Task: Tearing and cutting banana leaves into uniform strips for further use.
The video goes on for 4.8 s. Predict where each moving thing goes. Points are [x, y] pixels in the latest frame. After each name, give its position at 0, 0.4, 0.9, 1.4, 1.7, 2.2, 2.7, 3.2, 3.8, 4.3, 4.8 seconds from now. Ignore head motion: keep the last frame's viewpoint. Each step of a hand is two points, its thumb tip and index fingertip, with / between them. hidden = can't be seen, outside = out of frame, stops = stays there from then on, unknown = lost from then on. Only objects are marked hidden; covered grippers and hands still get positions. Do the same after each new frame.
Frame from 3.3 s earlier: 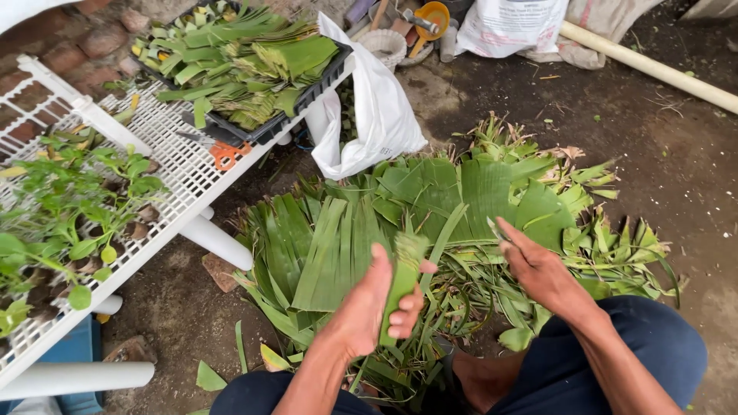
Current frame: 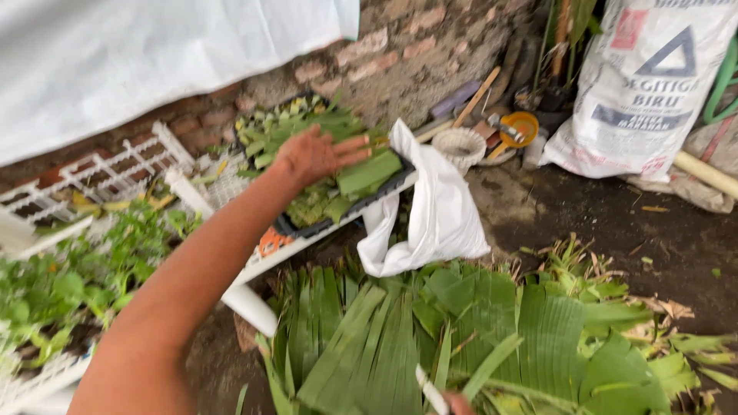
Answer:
small black-handled knife: [431, 392] [469, 389] [287, 261] [239, 210] stops
stack of trimmed banana leaf strips: [323, 129] [270, 120] [270, 120] [270, 120] hidden hidden hidden hidden hidden hidden hidden
split banana leaf section: [367, 352] [367, 352] [367, 352] [367, 352] [367, 352] [367, 352] [346, 344] [384, 341] [380, 369] [374, 378] [355, 386]
left hand: [307, 163]/[371, 150] [290, 272]/[305, 244] [276, 331]/[278, 332] [262, 330]/[266, 327] [280, 336]/[273, 335] [414, 404]/[412, 406] [372, 383]/[377, 402] [388, 368]/[389, 379] [348, 384]/[365, 367] [380, 405]/[380, 384] [385, 401]/[375, 385]
right hand: [438, 413]/[444, 385] outside/[466, 378] [288, 289]/[295, 277] [371, 346]/[378, 343] outside outside outside outside/[468, 413] [415, 391]/[416, 388] [421, 407]/[422, 395] [418, 408]/[415, 396]

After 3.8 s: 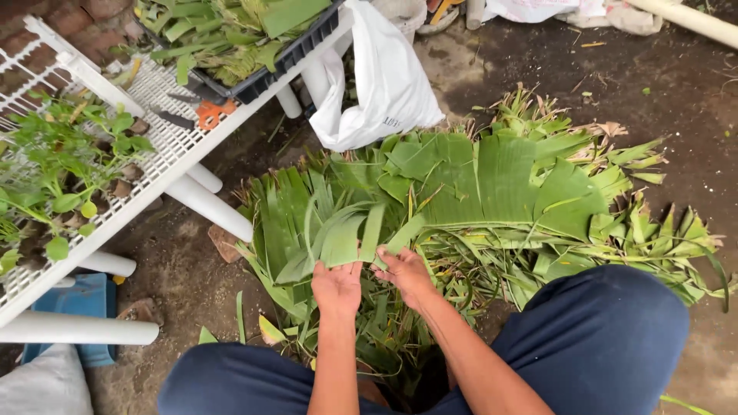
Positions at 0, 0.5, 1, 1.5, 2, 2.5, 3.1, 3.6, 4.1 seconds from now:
split banana leaf section: [340, 236] [332, 233] [320, 247] stops
left hand: [315, 257]/[330, 245] [345, 261]/[343, 249] [350, 262]/[340, 255] [357, 263]/[351, 263] [365, 268]/[357, 265] [365, 266]/[355, 260] [366, 265]/[357, 261] [371, 265]/[361, 260] [373, 268]/[364, 261]

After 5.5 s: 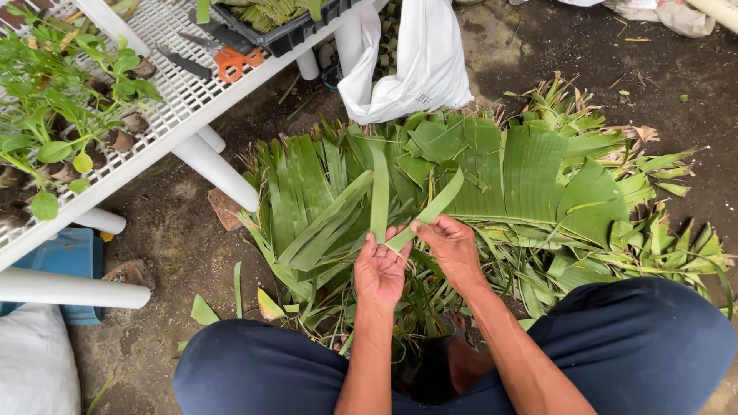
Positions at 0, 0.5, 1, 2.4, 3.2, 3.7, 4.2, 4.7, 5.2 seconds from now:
split banana leaf section: [340, 225] [323, 227] [349, 217] [356, 225] [342, 230] [349, 231] [338, 229] [348, 227] [367, 223]
bunch of long torn banana leaf strips: [432, 207] [480, 194] [459, 203] [447, 207] [586, 216] [445, 208] [479, 209] [455, 215] [440, 209]
left hand: [370, 233]/[381, 230] [359, 238]/[365, 236] [388, 240]/[387, 234] [407, 241]/[402, 232] [375, 239]/[381, 234] [368, 229]/[397, 233] [358, 242]/[376, 226] [375, 243]/[394, 232] [397, 238]/[409, 238]
right hand: [409, 224]/[416, 234] [481, 197]/[481, 194] [446, 214]/[436, 212] [424, 232]/[425, 228] [569, 190]/[557, 206] [408, 229]/[416, 232] [465, 207]/[471, 213] [440, 217]/[434, 223] [415, 234]/[422, 240]

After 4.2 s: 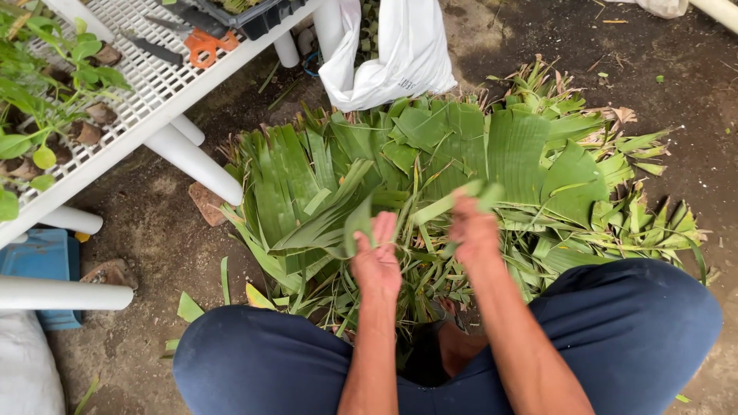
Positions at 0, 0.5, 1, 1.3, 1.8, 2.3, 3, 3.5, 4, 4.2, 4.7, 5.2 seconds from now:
split banana leaf section: [332, 221] [343, 219] [361, 215] [366, 210] [369, 212] [369, 213] [371, 212] [374, 217] [360, 213] [357, 215] [350, 217] [346, 222]
bunch of long torn banana leaf strips: [473, 198] [449, 205] [434, 199] [448, 195] [456, 190] [457, 192] [457, 195] [504, 171] [454, 203] [447, 203] [495, 197] [437, 225]
left hand: [353, 234]/[370, 218] [369, 235]/[389, 223] [391, 229]/[404, 229] [388, 226]/[391, 214] [400, 230]/[393, 215] [404, 233]/[398, 219] [404, 231]/[396, 216] [403, 234]/[397, 216] [387, 226]/[383, 213] [388, 232]/[383, 223] [381, 227]/[378, 215] [372, 239]/[370, 230]
right hand: [459, 196]/[465, 202] [434, 206]/[428, 213] [410, 225]/[416, 230] [423, 218]/[426, 224] [429, 220]/[433, 224] [430, 219]/[437, 224] [429, 221]/[436, 225] [481, 174]/[487, 178] [430, 208]/[431, 215] [417, 211]/[423, 214] [479, 190]/[482, 193] [423, 213]/[420, 217]

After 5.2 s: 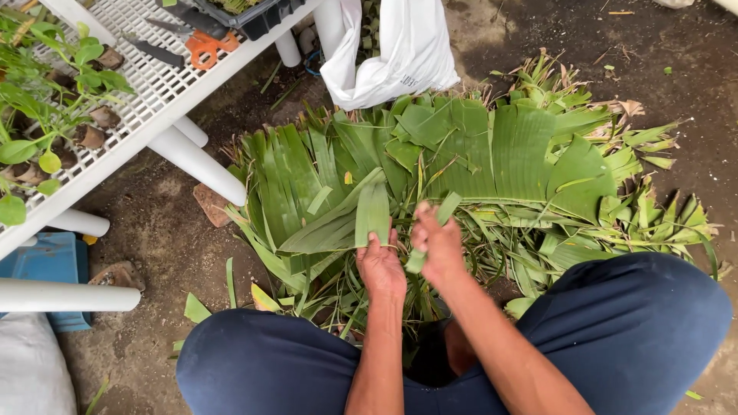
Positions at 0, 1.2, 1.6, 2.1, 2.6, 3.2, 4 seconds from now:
split banana leaf section: [346, 219] [354, 217] [353, 216] [331, 219] [341, 221] [353, 215] [348, 220]
bunch of long torn banana leaf strips: [438, 221] [441, 194] [439, 197] [542, 192] [453, 184] [460, 198] [447, 204]
left hand: [373, 236]/[371, 227] [390, 228]/[386, 215] [394, 226]/[392, 212] [357, 229]/[368, 222] [359, 230]/[368, 227] [377, 230]/[390, 231] [386, 231]/[392, 228]
right hand: [424, 209]/[421, 213] [409, 217]/[413, 220] [409, 219]/[414, 222] [542, 165]/[529, 180] [426, 203]/[423, 218] [424, 208]/[429, 210] [434, 205]/[428, 202]

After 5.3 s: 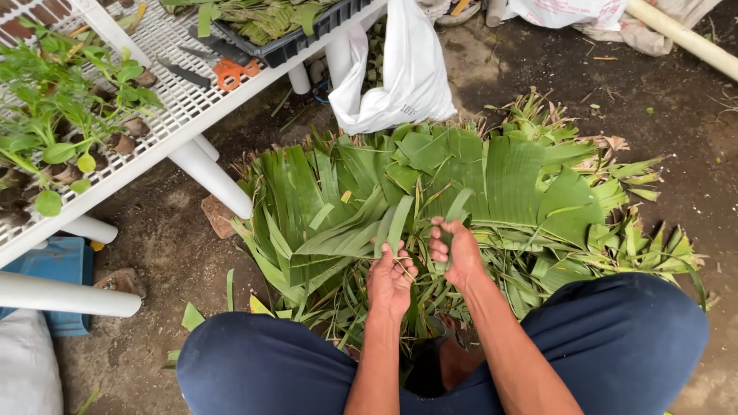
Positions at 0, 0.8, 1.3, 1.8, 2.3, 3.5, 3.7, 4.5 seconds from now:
split banana leaf section: [357, 231] [349, 231] [337, 239] [344, 233] [354, 229] [368, 226] [369, 226] [334, 236]
bunch of long torn banana leaf strips: [453, 217] [445, 216] [511, 189] [442, 225] [434, 211] [445, 205] [448, 205] [488, 209]
left hand: [385, 243]/[399, 243] [371, 247]/[387, 246] [359, 244]/[374, 242] [365, 246]/[376, 243] [378, 245]/[385, 244] [392, 243]/[385, 235] [394, 247]/[388, 235] [353, 248]/[365, 239]
right hand: [444, 221]/[435, 219] [415, 232]/[424, 237] [502, 179]/[503, 189] [417, 231]/[410, 231] [407, 224]/[408, 236] [414, 228]/[417, 225] [416, 227]/[419, 224] [480, 201]/[480, 201]

